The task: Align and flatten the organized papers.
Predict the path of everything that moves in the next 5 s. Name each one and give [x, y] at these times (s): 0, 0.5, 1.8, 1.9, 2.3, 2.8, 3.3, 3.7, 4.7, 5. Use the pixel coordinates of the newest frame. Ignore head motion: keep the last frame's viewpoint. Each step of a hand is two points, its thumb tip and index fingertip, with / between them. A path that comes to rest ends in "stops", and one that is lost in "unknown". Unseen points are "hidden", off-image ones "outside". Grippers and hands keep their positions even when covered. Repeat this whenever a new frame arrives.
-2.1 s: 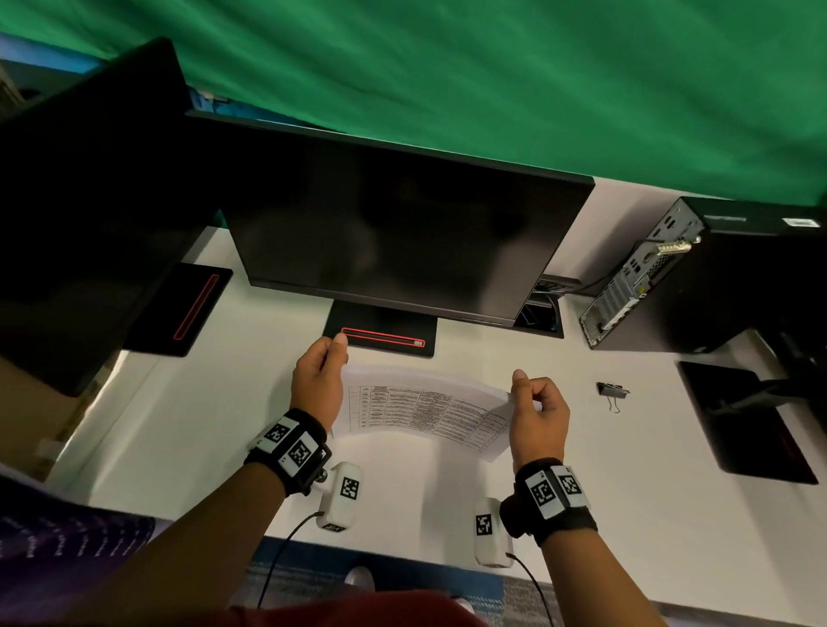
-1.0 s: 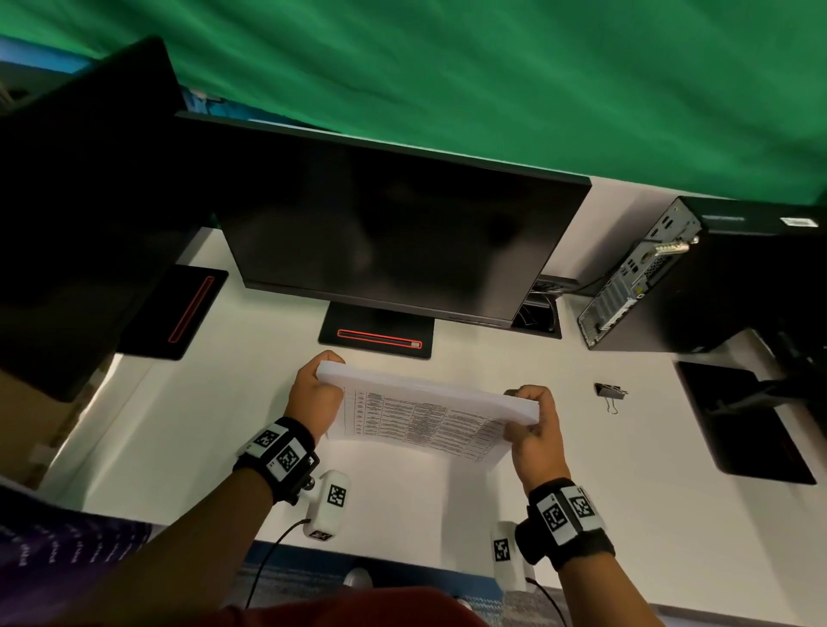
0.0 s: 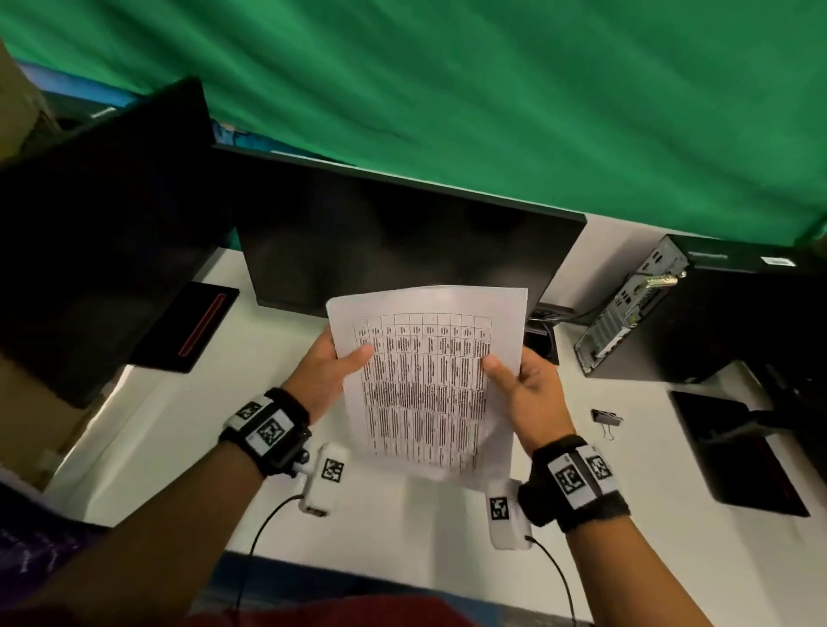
stack of printed white papers: [428, 385] [424, 397] [423, 396] [425, 397] [424, 400] [425, 402] [426, 401] [428, 403] [422, 395] [425, 394]
left hand: [376, 348]/[374, 325] [389, 374]/[376, 353] [372, 358]/[373, 346] [374, 360]/[375, 346] [380, 348]/[380, 349] [368, 334]/[381, 350] [369, 333]/[375, 362] [368, 332]/[378, 357] [370, 376]/[373, 358] [380, 366]/[376, 359]
right hand: [486, 358]/[478, 342] [466, 395]/[486, 375] [484, 386]/[497, 377] [486, 390]/[498, 380] [478, 389]/[485, 382] [501, 370]/[480, 393] [502, 369]/[484, 395] [503, 371]/[485, 396] [406, 388]/[444, 337] [373, 375]/[404, 318]

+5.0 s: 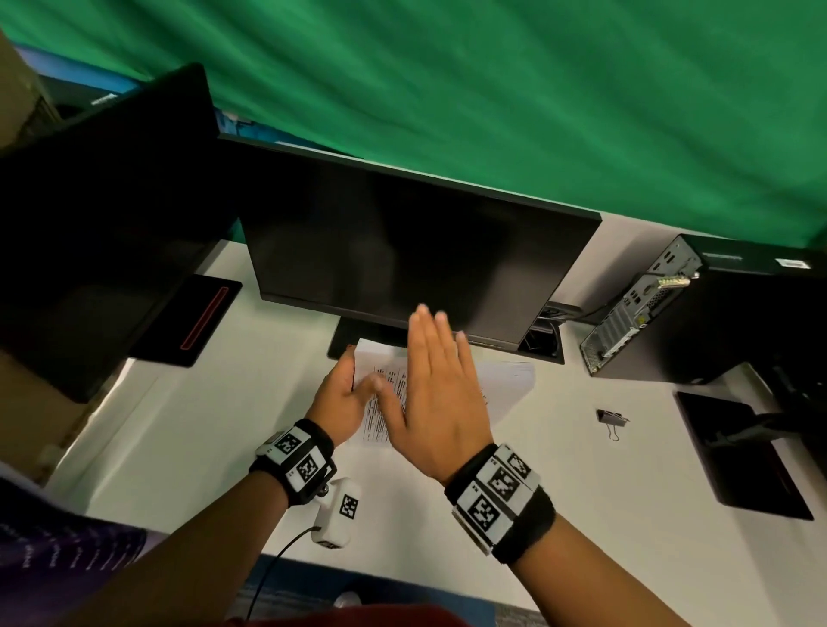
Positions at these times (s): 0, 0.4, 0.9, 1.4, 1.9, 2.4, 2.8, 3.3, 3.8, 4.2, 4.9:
stack of printed white papers: [433, 394] [443, 390] [425, 399] [440, 386] [430, 409] [429, 411] [432, 409] [428, 410] [445, 407] [455, 396] [447, 399]
left hand: [387, 365]/[382, 357] [362, 355]/[380, 346] [380, 396]/[384, 369] [372, 368]/[365, 351] [353, 361]/[358, 369] [356, 353]/[359, 355] [364, 394]/[353, 369] [350, 389]/[361, 380] [457, 365]/[454, 340] [404, 331]/[407, 304] [398, 375]/[393, 353]
right hand: [381, 375]/[412, 317] [353, 370]/[371, 306] [447, 361]/[443, 354] [506, 401]/[504, 377] [507, 402]/[506, 400] [519, 392]/[513, 392] [506, 426]/[513, 400] [505, 428]/[510, 402] [474, 363]/[466, 351] [515, 354]/[546, 322] [500, 404]/[512, 386]

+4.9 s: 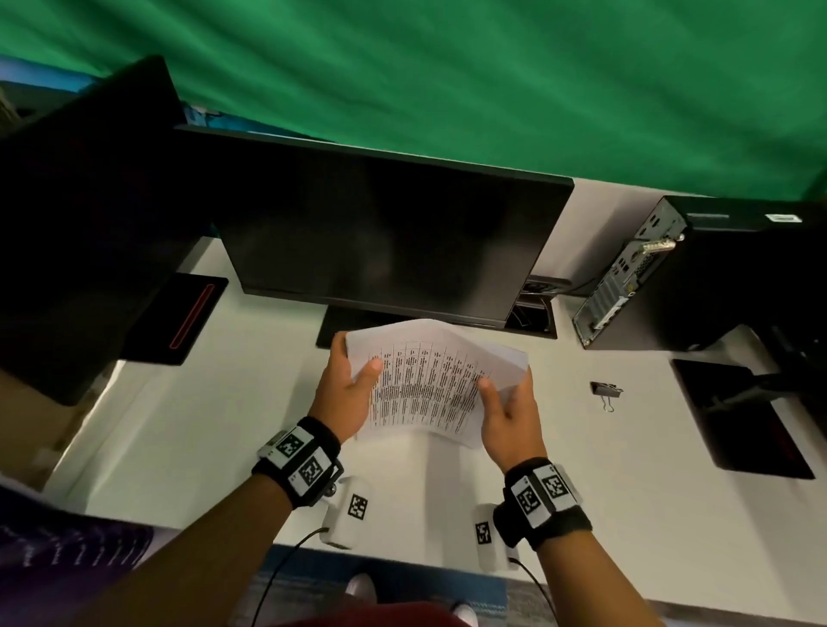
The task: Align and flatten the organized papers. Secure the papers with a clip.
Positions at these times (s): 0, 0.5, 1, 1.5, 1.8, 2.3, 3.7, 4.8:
stack of printed white papers: [428, 380] [428, 385] [429, 385] [431, 383] [433, 382] [431, 380] [417, 390] [414, 390]
black binder clip: [605, 390] [605, 390] [604, 385] [575, 418] [567, 405] [568, 332] [404, 313] [379, 332]
left hand: [377, 358]/[370, 337] [377, 369]/[372, 347] [373, 370]/[381, 352] [375, 364]/[383, 350] [376, 364]/[384, 346] [379, 360]/[384, 341] [378, 362]/[379, 336] [381, 360]/[383, 334]
right hand: [483, 381]/[495, 363] [475, 404]/[484, 380] [606, 402]/[602, 378] [592, 416]/[580, 414] [595, 414]/[592, 402] [594, 322]/[586, 334] [420, 329]/[424, 284] [394, 346]/[397, 313]

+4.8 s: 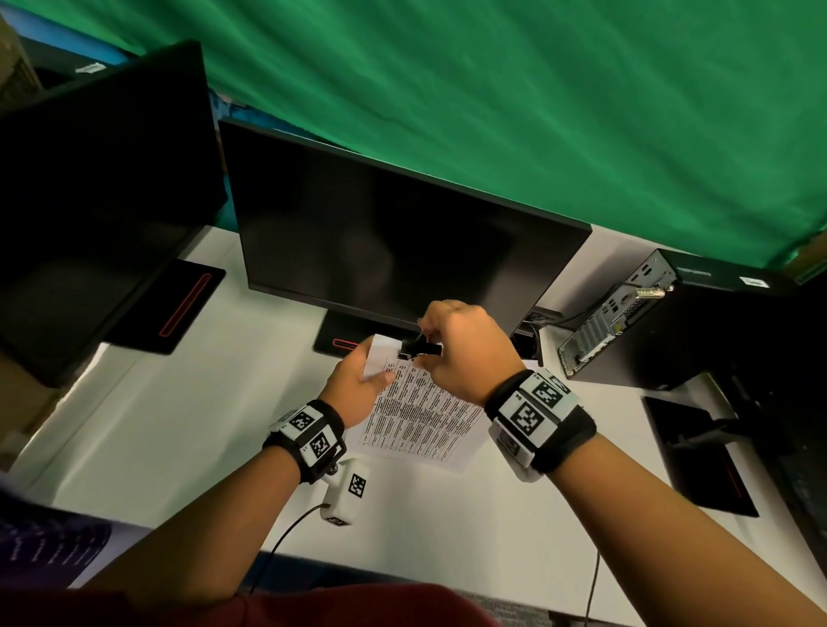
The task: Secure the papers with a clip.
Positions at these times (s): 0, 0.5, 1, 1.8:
stack of printed white papers: [424, 405] [424, 406] [421, 427] [422, 412]
black binder clip: [417, 348] [419, 345] [410, 352] [401, 343]
right hand: [417, 360]/[421, 329] [406, 368]/[419, 325] [402, 391]/[413, 337] [485, 374]/[489, 366]

